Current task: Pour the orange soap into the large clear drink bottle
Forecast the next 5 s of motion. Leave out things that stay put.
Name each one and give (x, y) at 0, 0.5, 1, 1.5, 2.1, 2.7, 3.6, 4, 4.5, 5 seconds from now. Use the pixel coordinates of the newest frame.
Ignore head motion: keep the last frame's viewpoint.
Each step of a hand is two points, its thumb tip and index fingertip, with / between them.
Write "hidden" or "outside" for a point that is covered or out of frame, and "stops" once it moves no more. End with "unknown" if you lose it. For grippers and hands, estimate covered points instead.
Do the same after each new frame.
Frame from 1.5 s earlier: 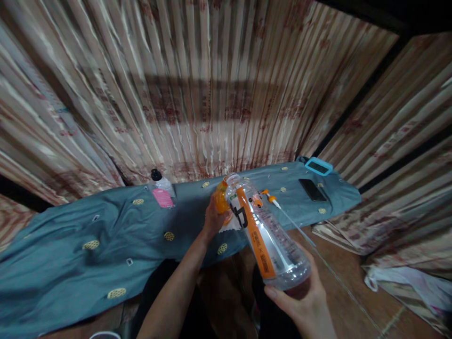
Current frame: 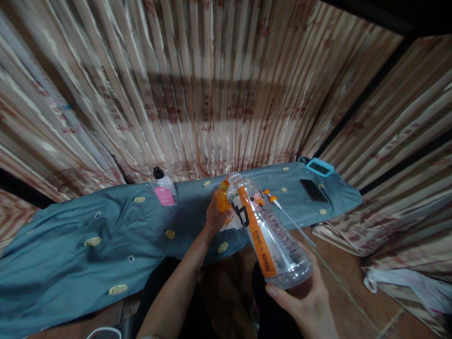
right hand: (265, 275)/(290, 245) (265, 275)/(290, 245) (265, 276)/(290, 245) (265, 273)/(290, 244) (265, 275)/(291, 245) (263, 278)/(287, 245) (263, 276)/(282, 239) (266, 275)/(285, 240) (268, 274)/(284, 243) (272, 281)/(282, 244)

